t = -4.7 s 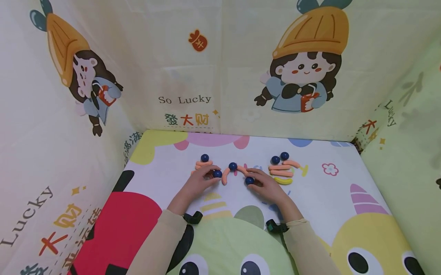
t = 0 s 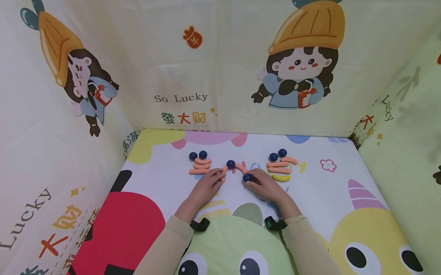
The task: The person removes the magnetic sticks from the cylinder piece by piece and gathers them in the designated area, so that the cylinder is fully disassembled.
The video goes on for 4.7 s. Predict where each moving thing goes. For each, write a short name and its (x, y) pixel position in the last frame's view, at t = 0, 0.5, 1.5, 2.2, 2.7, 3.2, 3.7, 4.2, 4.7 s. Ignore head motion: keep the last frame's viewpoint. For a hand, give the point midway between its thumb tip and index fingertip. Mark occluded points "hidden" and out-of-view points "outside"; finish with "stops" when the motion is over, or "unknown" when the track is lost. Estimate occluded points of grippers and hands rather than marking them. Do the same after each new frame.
dark blue magnetic ball: (247, 178) (248, 178) (274, 167) (295, 166) (295, 166) stops
right hand: (245, 180) (245, 180) (273, 168) (296, 166) (296, 166) (295, 165) (295, 163) (278, 161) (248, 164)

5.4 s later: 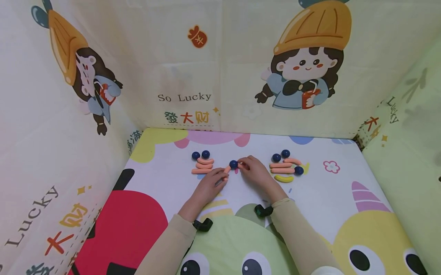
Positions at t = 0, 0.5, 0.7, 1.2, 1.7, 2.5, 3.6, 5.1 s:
curved pink magnetic stick: (243, 167) (243, 166) (243, 166) (243, 166) (244, 166) (244, 166) (310, 166) (312, 173)
right hand: (238, 165) (238, 165) (239, 165) (241, 165) (241, 164) (243, 165) (302, 162) (276, 159)

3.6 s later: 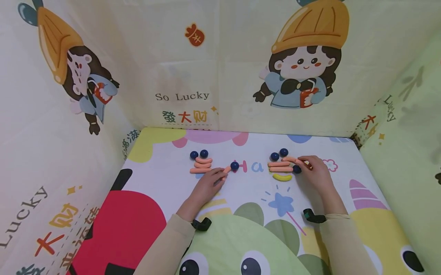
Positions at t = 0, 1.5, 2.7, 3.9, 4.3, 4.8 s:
right hand: (300, 161) (275, 158) (234, 166) stops

